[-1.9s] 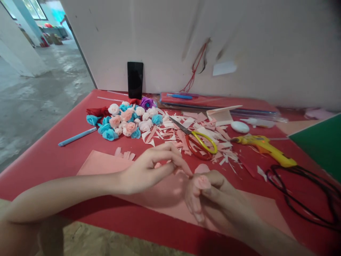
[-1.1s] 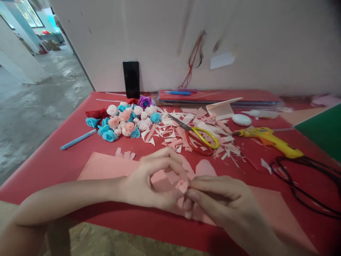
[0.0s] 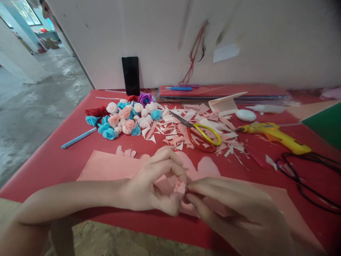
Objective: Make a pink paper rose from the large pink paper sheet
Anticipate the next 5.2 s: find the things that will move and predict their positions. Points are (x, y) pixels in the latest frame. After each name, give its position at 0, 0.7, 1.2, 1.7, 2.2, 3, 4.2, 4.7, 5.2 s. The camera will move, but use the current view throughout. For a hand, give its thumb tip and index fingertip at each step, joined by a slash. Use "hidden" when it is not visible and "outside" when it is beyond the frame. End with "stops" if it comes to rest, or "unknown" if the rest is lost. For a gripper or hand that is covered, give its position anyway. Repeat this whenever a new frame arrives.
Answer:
small pink paper rose on a wire stem: (180, 188) (183, 194) (185, 190) (185, 182) (191, 180) (190, 187) (194, 181) (202, 182) (211, 173)
left hand: (189, 190)/(184, 188) (188, 200)/(186, 198) (189, 196)/(186, 192) (184, 185)/(185, 185) (187, 185)/(192, 183) (190, 195)/(197, 191) (191, 180)/(192, 178) (197, 184)/(197, 176) (181, 174)/(195, 177)
right hand: (185, 185)/(182, 203) (183, 197)/(183, 208) (182, 197)/(185, 210) (191, 183)/(194, 203) (185, 194)/(196, 214) (195, 199)/(190, 205) (196, 179)/(185, 189) (193, 178)/(191, 198) unknown

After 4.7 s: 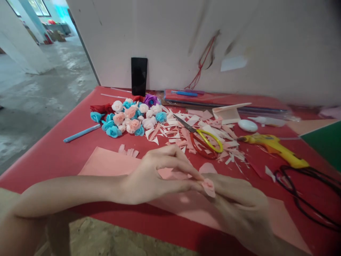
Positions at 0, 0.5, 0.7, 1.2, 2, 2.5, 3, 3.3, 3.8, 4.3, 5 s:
small pink paper rose on a wire stem: (208, 187) (217, 179) (220, 176) (205, 183) (207, 193) (205, 186) (203, 181) (200, 184) (202, 175) (206, 172) (202, 179)
pink paper petal: hidden hidden hidden (191, 165) (199, 178) (200, 174) (199, 178) (200, 177) (198, 168) (197, 169) (197, 175)
left hand: (203, 189)/(203, 181) (190, 177)/(202, 181) (185, 166)/(201, 170) (193, 170)/(193, 152) (200, 180)/(200, 182) (194, 176)/(207, 177) (198, 184)/(206, 182) (201, 186)/(205, 186) (199, 185)/(201, 175) (193, 168)/(193, 170) (199, 181)/(194, 179)

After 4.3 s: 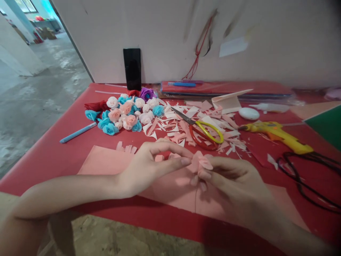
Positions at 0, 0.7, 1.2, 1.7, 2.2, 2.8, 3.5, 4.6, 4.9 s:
small pink paper rose on a wire stem: (204, 164) (201, 172) (196, 169) (203, 172) (203, 177) (204, 188) (207, 183) (210, 201) (208, 205)
left hand: (191, 161)/(191, 163) (197, 175)/(192, 173) (196, 175)/(189, 175) (200, 176)/(187, 165) (194, 179)/(190, 176) (203, 191)/(193, 186) (188, 172)/(192, 177) (201, 196)/(200, 189) (202, 203)/(202, 196)
right hand: (195, 171)/(194, 178) (186, 183)/(192, 184) (183, 184)/(189, 182) (196, 184)/(198, 183) (195, 186)/(197, 189) (187, 195)/(193, 199) (200, 188)/(197, 193) unknown

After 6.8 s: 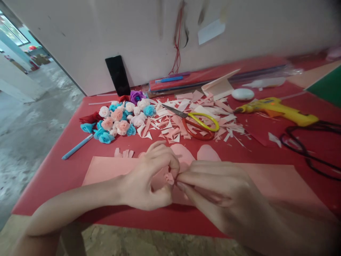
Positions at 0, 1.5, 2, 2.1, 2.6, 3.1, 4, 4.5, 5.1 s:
small pink paper rose on a wire stem: (170, 178) (177, 174) (197, 179) (199, 180) (193, 181) (193, 188) (194, 171) (201, 183) (191, 190)
left hand: (165, 180)/(171, 181) (175, 178)/(185, 166) (189, 187)/(184, 178) (192, 190)/(187, 182) (186, 174)/(183, 186) (184, 175)/(179, 184) (185, 176)/(179, 175) (179, 182)/(186, 186) (190, 191)/(195, 192)
right hand: (183, 176)/(181, 198) (177, 181)/(174, 182) (188, 181)/(193, 197) (190, 182)/(194, 195) (188, 182)/(191, 192) (187, 190)/(188, 200) (190, 175)/(188, 184) (191, 183)/(197, 196) (190, 177)/(183, 186)

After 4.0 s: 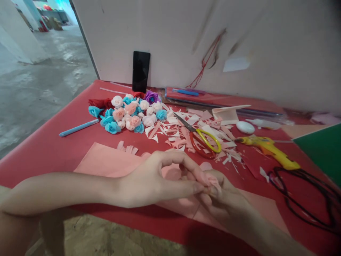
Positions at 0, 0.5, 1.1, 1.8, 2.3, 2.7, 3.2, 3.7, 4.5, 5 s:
small pink paper rose on a wire stem: (214, 184) (224, 197) (209, 202) (204, 204) (213, 201) (213, 192) (218, 187) (219, 187) (222, 182) (188, 168)
left hand: (205, 187)/(201, 184) (197, 191)/(208, 197) (210, 202)/(216, 204) (208, 207)/(211, 208) (207, 188)/(223, 203) (203, 179)/(216, 175) (195, 188)/(194, 190) (194, 185)/(195, 194) (197, 189)/(194, 193) (163, 152)/(166, 155)
right hand: (207, 187)/(199, 195) (215, 195)/(212, 208) (207, 188)/(198, 195) (204, 193)/(203, 202) (206, 190)/(200, 201) (205, 185)/(201, 196) (211, 184)/(207, 200) (212, 186)/(207, 202) (214, 183)/(214, 200) (191, 172)/(187, 179)

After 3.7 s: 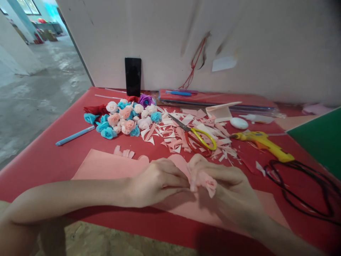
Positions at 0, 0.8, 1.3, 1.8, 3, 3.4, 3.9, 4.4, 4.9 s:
small pink paper rose on a wire stem: (209, 185) (212, 180) (183, 168) hidden (179, 190) (179, 190) (179, 190) (188, 158) (199, 155)
pink paper petal: hidden hidden hidden hidden (158, 160) (158, 160) (158, 159) (178, 156) (180, 153)
left hand: (189, 185)/(191, 194) (192, 189)/(190, 193) (159, 154)/(163, 156) (157, 161)/(161, 165) (158, 163)/(159, 169) (157, 162)/(158, 168) (158, 156)/(161, 156) (173, 153)/(171, 152) (175, 152)/(180, 151)
right hand: (203, 185)/(200, 201) (205, 182)/(207, 199) (185, 172)/(183, 179) unknown

